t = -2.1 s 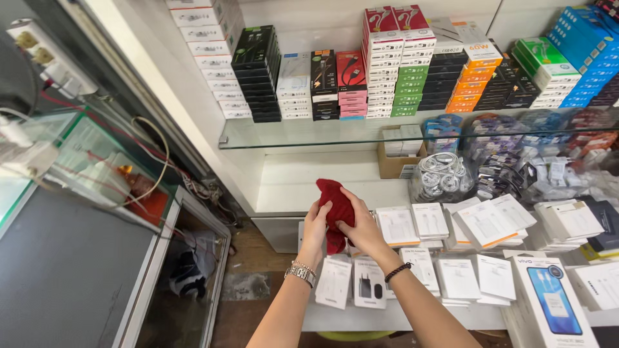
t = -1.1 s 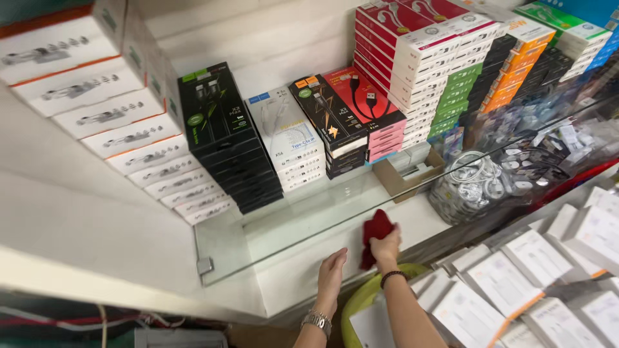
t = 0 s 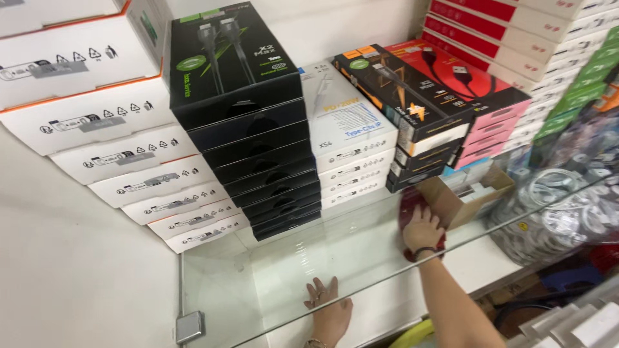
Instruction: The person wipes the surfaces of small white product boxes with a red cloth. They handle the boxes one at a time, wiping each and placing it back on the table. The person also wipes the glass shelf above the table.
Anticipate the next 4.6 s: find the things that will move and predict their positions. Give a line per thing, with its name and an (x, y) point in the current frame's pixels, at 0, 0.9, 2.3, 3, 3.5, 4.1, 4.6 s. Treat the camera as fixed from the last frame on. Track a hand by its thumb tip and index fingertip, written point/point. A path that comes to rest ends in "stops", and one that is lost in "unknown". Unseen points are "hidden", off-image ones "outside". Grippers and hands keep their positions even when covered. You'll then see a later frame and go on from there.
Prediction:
red cloth: (416, 215) (307, 283) (417, 343) outside outside outside (610, 303)
left hand: (349, 300)/(333, 279) (295, 296)/(281, 284) (383, 281)/(391, 270) outside outside/(550, 318) (563, 326)/(541, 302) outside
right hand: (406, 217)/(416, 193) (281, 313)/(281, 301) (423, 324)/(414, 301) outside outside outside outside/(603, 259)

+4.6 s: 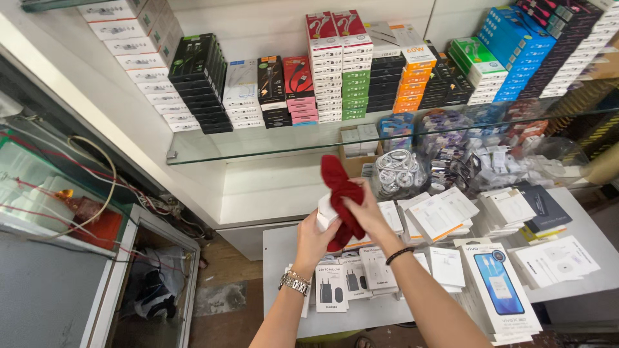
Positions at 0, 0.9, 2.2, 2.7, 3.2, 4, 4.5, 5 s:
red cloth: (342, 195) (354, 216) (320, 203) (346, 207) (354, 207) (312, 202) (328, 204) (332, 202)
white boxes with orange stripe: (326, 210) (302, 207) (299, 214) (276, 217) (290, 244) (285, 244) stops
white boxes with orange stripe: hidden (320, 235) (320, 235) (320, 235) (320, 235) hidden hidden (319, 212)
left hand: (337, 223)/(331, 212) (289, 197)/(296, 196) (302, 199)/(305, 196) (263, 198)/(258, 207) (295, 224)/(272, 216) (288, 199)/(311, 200) (326, 216)/(325, 210) (328, 214)/(322, 200)
right hand: (346, 197)/(351, 179) (344, 205)/(346, 194) (321, 198)/(330, 182) (336, 197)/(342, 191) (346, 194)/(354, 188) (307, 224)/(318, 197) (332, 206)/(342, 184) (332, 200)/(339, 180)

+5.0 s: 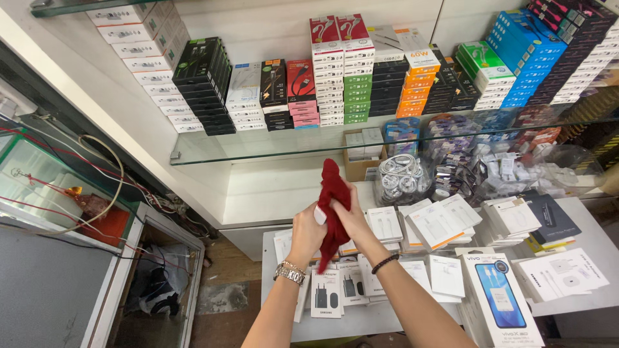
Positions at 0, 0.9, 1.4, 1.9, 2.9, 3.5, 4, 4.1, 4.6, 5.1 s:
red cloth: (334, 205) (336, 192) (333, 223) (341, 199) (367, 219) (363, 219) (361, 218) (361, 218) (340, 212) (364, 203)
white boxes with orange stripe: (320, 215) (318, 203) (311, 200) (276, 218) (274, 242) stops
white boxes with orange stripe: hidden (324, 243) (324, 243) (324, 243) (324, 243) (324, 243) (323, 242) (323, 242) (313, 209) (320, 210)
left hand: (329, 216)/(324, 202) (299, 190)/(315, 189) (317, 188)/(289, 184) (287, 200)/(270, 205) (328, 243)/(310, 247) (326, 239)/(303, 216) (326, 239)/(317, 232) (325, 238)/(310, 226) (304, 200)/(312, 199) (326, 212)/(321, 199)
right hand: (334, 203)/(342, 182) (338, 201)/(346, 177) (339, 200)/(323, 203) (339, 191)/(336, 189) (367, 204)/(362, 207) (364, 203)/(359, 205) (362, 202)/(356, 206) (362, 202)/(356, 206) (334, 213)/(343, 190) (356, 188)/(364, 176)

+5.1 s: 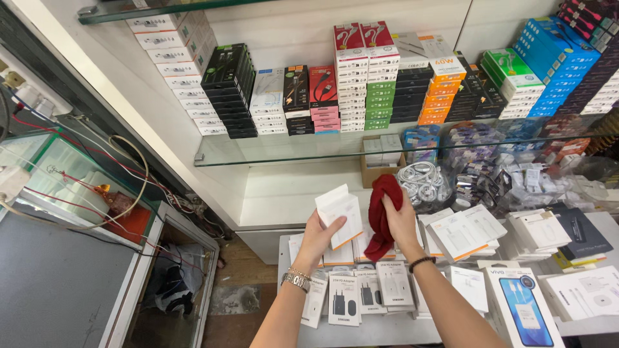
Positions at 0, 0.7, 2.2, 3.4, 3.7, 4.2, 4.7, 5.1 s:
red cloth: (383, 211) (345, 206) (383, 216) (382, 220) (367, 211) (363, 212) (360, 200) (351, 227)
white boxes with orange stripe: (339, 216) (333, 219) (297, 241) (296, 247) stops
white boxes with orange stripe: (339, 253) (339, 253) (339, 253) (343, 203) (339, 194) (340, 216) (344, 214) (323, 203)
left hand: (345, 218)/(339, 205) (345, 222)/(338, 202) (300, 224)/(285, 227) (338, 237)/(339, 190) (342, 196)/(315, 172) (349, 212)/(351, 200) (351, 227)/(337, 185) (311, 190)/(312, 185)
right hand: (375, 195)/(384, 183) (349, 202)/(353, 179) (389, 198)/(384, 199) (385, 203)/(384, 197) (360, 200)/(365, 189) (362, 196)/(371, 179) (359, 201)/(360, 179) (358, 205)/(346, 205)

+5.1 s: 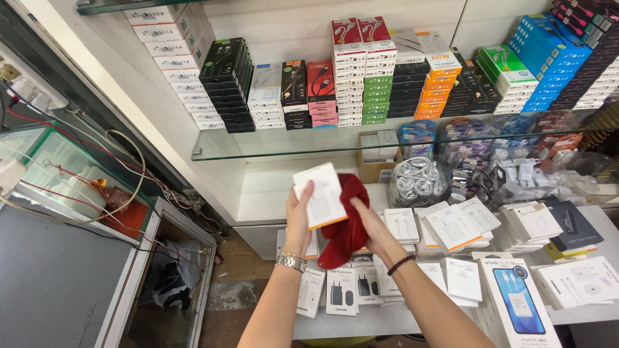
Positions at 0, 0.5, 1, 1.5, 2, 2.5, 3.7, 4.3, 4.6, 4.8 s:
red cloth: (348, 220) (348, 215) (360, 216) (367, 217) (374, 217) (354, 211) (347, 198) (327, 200) (340, 219) (358, 213)
white boxes with orange stripe: (285, 244) (285, 244) (285, 244) (314, 244) (337, 244) hidden hidden hidden hidden hidden
white boxes with orange stripe: (321, 195) (318, 194) (293, 230) (307, 220) (321, 227) stops
small white Samsung cable box: (309, 291) (309, 291) (309, 291) (309, 291) (309, 291) (294, 268) (320, 210) (303, 201) (291, 212) (291, 241)
left hand: (309, 184)/(310, 179) (308, 182)/(295, 175) (307, 218)/(282, 209) (316, 213)/(323, 231) (313, 231)/(307, 237) (302, 259)/(298, 250) (322, 219)/(326, 197) (312, 192)/(311, 182) (288, 200)/(286, 196) (289, 222)/(282, 221)
right hand: (355, 199)/(344, 200) (354, 195)/(338, 198) (356, 198)/(355, 199) (366, 197)/(363, 201) (376, 198)/(372, 199) (357, 190)/(351, 193) (353, 182)/(347, 178) (327, 193)/(322, 187) (330, 209)/(332, 194) (350, 203)/(355, 192)

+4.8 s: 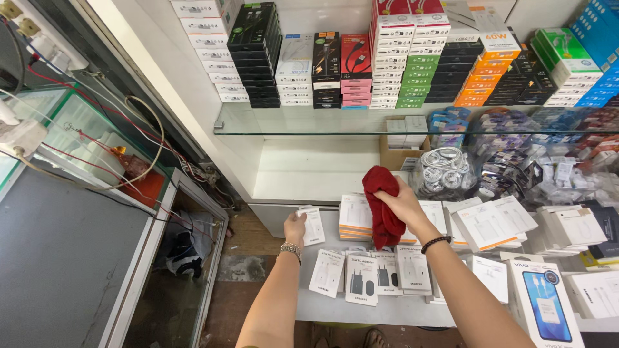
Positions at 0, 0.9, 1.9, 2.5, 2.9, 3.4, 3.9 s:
red cloth: (383, 203) (363, 203) (367, 189) (378, 202) (364, 187) (353, 194) (393, 189)
small white Samsung cable box: (327, 273) (322, 256) (357, 204) (362, 208) (346, 193) (331, 193) (325, 204)
left hand: (308, 205)/(300, 204) (323, 244)/(319, 242) (363, 212)/(360, 189) (362, 218)/(359, 196) (336, 176)/(339, 170) (315, 182)/(332, 178) (319, 187)/(323, 188)
right hand: (376, 192)/(381, 181) (360, 192)/(361, 178) (370, 188)/(372, 168) (378, 197)/(365, 180) (366, 196)/(364, 174) (362, 212)/(359, 186) (395, 176)/(405, 163)

